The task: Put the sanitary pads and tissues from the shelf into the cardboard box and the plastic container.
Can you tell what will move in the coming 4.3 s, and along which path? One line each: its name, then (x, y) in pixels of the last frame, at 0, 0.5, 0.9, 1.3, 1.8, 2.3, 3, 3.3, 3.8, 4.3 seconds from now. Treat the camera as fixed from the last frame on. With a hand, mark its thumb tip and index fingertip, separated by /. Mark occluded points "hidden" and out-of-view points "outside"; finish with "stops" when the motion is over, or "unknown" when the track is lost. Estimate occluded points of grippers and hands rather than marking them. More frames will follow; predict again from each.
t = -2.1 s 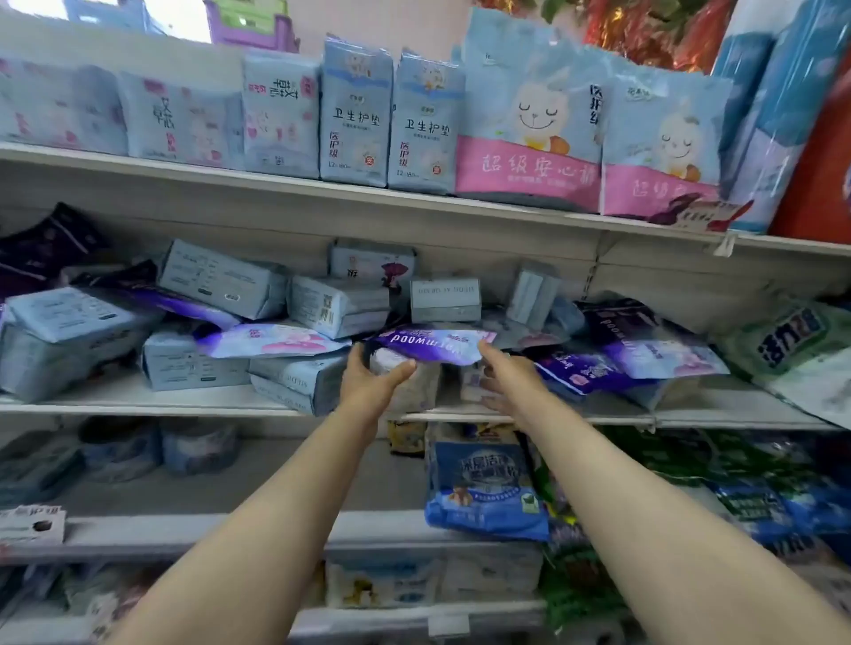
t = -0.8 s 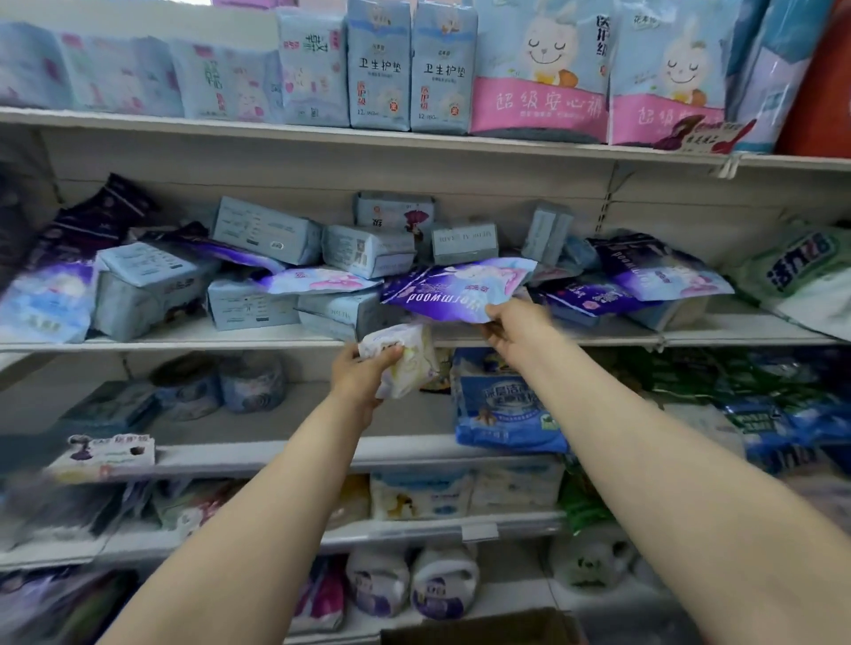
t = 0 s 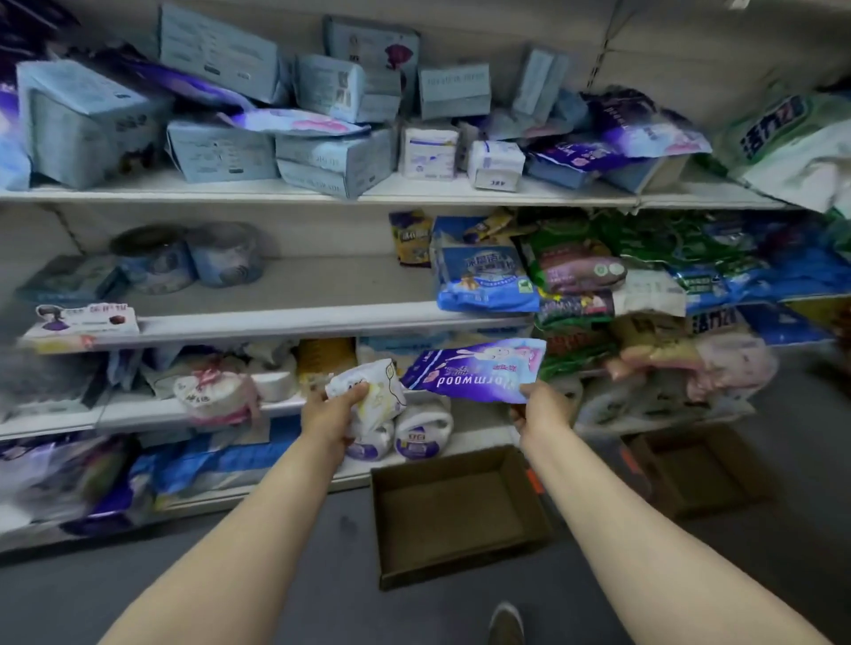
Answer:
purple Wormwood pouch: (475, 371) (459, 423) (447, 461) (451, 480) (477, 477) stops
white and yellow pad pack: (368, 394) (388, 410) (410, 395) (428, 392) (493, 392) (571, 405) (641, 391) (610, 445) stops
left hand: (371, 386)/(355, 384) (392, 398)/(377, 398) (416, 379)/(400, 381) (437, 371)/(423, 372) (500, 368)/(492, 377) (580, 376)/(580, 384) (629, 361)/(620, 364) (622, 356)/(610, 361) (629, 292)/(620, 302) (614, 190)/(611, 197)

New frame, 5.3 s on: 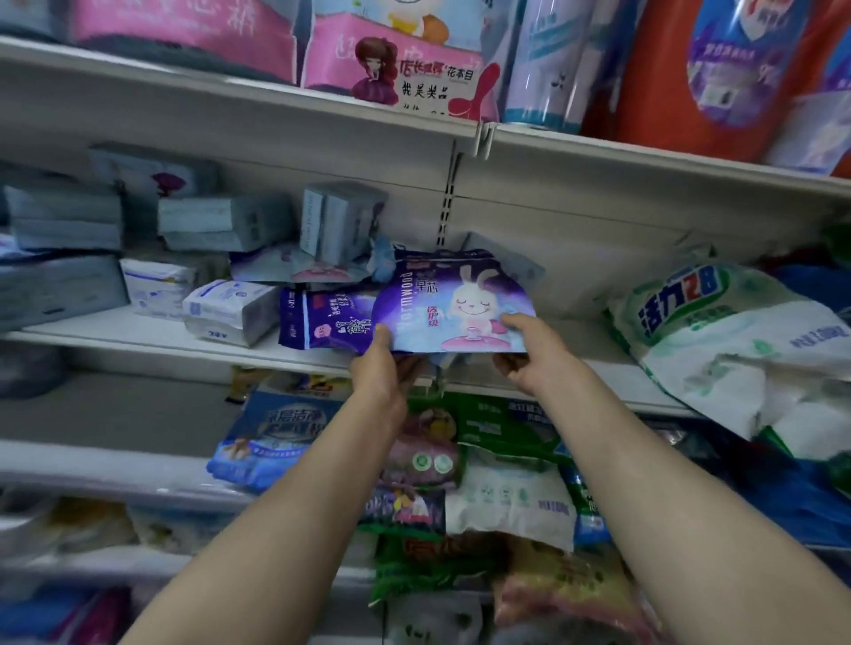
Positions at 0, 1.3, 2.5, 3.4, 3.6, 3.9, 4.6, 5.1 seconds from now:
stack of purple rabbit pouches: (445, 306) (298, 531) outside outside stops
white and yellow pad pack: (484, 341) (484, 341) (484, 341) (484, 341) (484, 341) (484, 341) (491, 315) (499, 263)
bunch of small blue tissue packs: (433, 337) (433, 337) (433, 337) (433, 337) (433, 337) (433, 337) (435, 304) (445, 290)
left hand: (387, 326)/(399, 339) (184, 552)/(193, 534) (204, 611)/(176, 606) (310, 499)/(297, 489) (339, 421)/(332, 423) (396, 325)/(381, 331) (451, 302)/(426, 308) (435, 280)/(449, 292)
right hand: (496, 322)/(496, 322) (324, 549)/(337, 540) outside (333, 533)/(352, 522) (378, 415)/(383, 407) (478, 320)/(480, 316) (499, 296)/(500, 306) (522, 256)/(488, 277)

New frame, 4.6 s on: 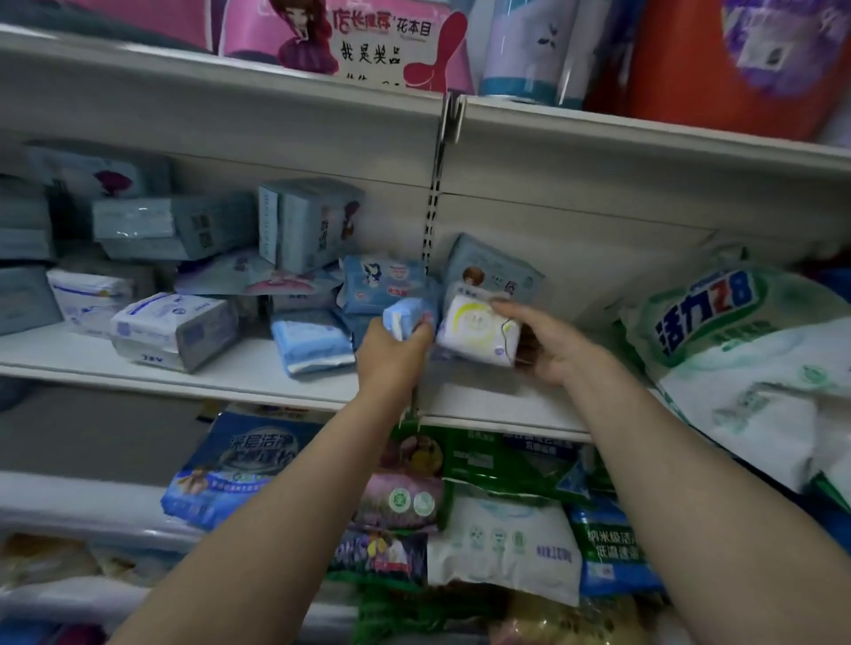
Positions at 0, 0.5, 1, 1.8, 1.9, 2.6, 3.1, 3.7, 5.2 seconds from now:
white and yellow pad pack: (479, 331) (486, 271) (488, 280) (586, 450) (596, 492) outside outside stops
bunch of small blue tissue packs: (410, 319) (417, 305) (417, 304) (478, 433) (485, 474) outside outside stops
left hand: (429, 317)/(403, 322) (411, 291)/(430, 303) (418, 310)/(440, 319) (438, 493)/(447, 487) (447, 549)/(456, 540) outside outside (474, 423)/(477, 437) (489, 319)/(454, 316)
right hand: (488, 309)/(490, 320) (516, 262)/(478, 285) (516, 286)/(472, 300) (587, 524)/(510, 494) (595, 581)/(515, 546) outside outside (536, 419)/(530, 421) (509, 302)/(521, 301)

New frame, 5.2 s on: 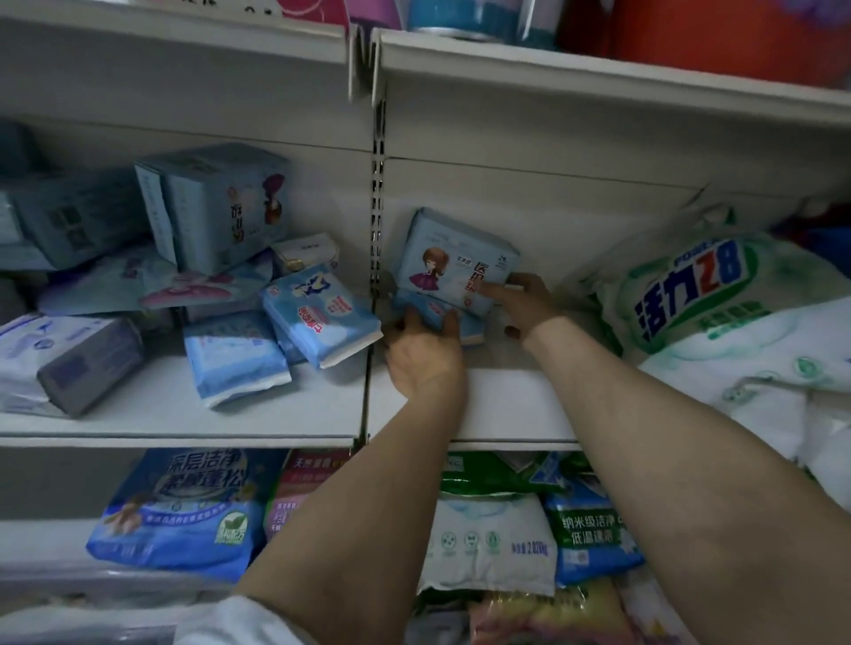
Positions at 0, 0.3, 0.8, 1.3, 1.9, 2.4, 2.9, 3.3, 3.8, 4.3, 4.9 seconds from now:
small blue tissue pack: (441, 317) (450, 326) (461, 341) (497, 407) (571, 602) outside hidden hidden hidden hidden outside
light blue pad pack with cartoon girl: (456, 262) (436, 263) (488, 279) (566, 352) (692, 584) outside outside outside outside outside outside
left hand: (452, 312)/(413, 306) (445, 324)/(415, 320) (446, 322)/(430, 315) (518, 412)/(478, 399) (572, 625)/(537, 573) outside outside outside outside outside (573, 581)/(565, 603)
right hand: (474, 287)/(488, 284) (447, 274)/(487, 257) (484, 286)/(495, 304) (561, 374)/(552, 371) (702, 617)/(689, 586) outside outside outside outside outside (596, 595)/(584, 592)

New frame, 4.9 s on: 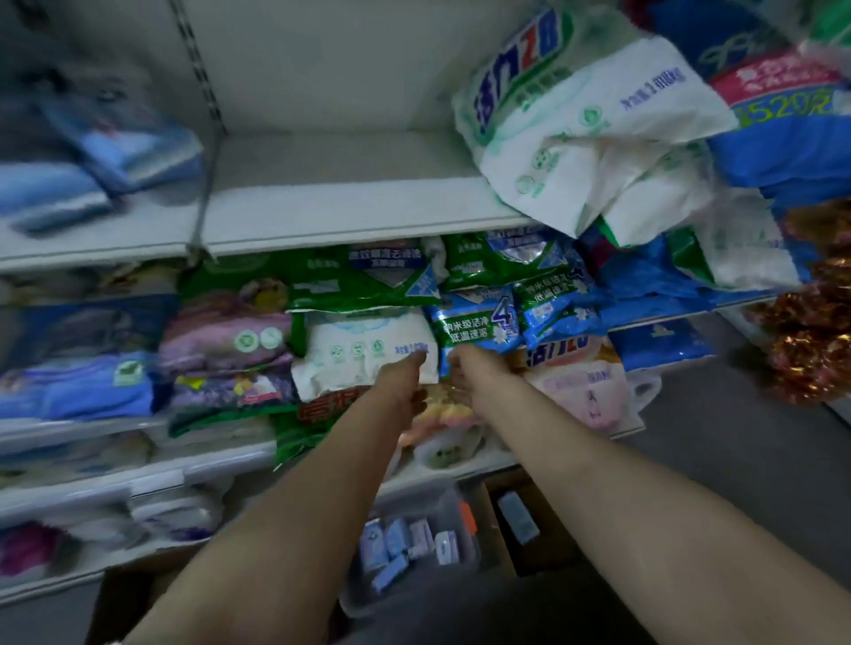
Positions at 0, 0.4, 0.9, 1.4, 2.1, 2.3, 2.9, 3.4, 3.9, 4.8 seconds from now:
small blue tissue pack: (51, 195) (51, 195) (51, 195) (53, 176) (68, 171) (115, 209) (357, 474) (369, 522) (333, 577) hidden
pair of small blue tissue packs: (126, 144) (126, 144) (126, 144) (136, 144) (200, 162) (258, 201) (424, 461) (416, 506) (365, 537) hidden
left hand: (430, 353)/(428, 373) (286, 256)/(299, 269) outside (42, 157)/(39, 177) (66, 140)/(81, 143) (120, 185)/(125, 175) (356, 462)/(367, 467) (359, 481)/(356, 514) (295, 404)/(307, 427) outside
right hand: (448, 360)/(443, 363) (324, 228)/(313, 250) (139, 122)/(159, 137) (124, 112)/(135, 129) (165, 117)/(210, 150) (246, 161)/(272, 183) (409, 434)/(426, 436) (426, 459)/(439, 477) (334, 410)/(344, 415) outside/(11, 137)

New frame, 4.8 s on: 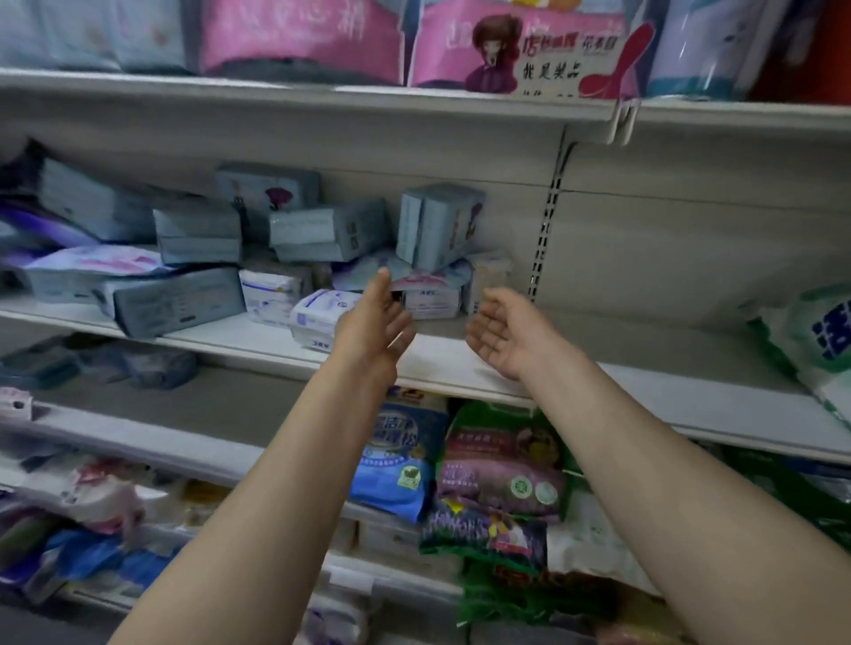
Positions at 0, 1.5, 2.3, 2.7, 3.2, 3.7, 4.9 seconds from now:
white and purple ABC pad pack: (323, 321) (463, 318) (536, 332) (565, 374) (553, 312) (502, 279) (589, 442)
purple Wormwood pouch: (399, 274) (392, 275) (407, 304) (430, 373) (430, 387) (417, 379) (468, 545)
grey-blue boxy pad pack: (439, 227) (439, 227) (460, 246) (467, 321) (457, 328) (465, 327) (529, 470)
left hand: (389, 271)/(405, 288) (394, 272)/(398, 299) (421, 321)/(425, 309) (446, 389)/(454, 380) (441, 394)/(451, 395) (419, 363)/(437, 366) (495, 527)/(540, 524)
right hand: (478, 292)/(471, 309) (455, 295)/(460, 306) (547, 313)/(543, 326) (586, 359)/(582, 365) (586, 289)/(574, 302) (524, 255)/(514, 282) (659, 440)/(594, 461)

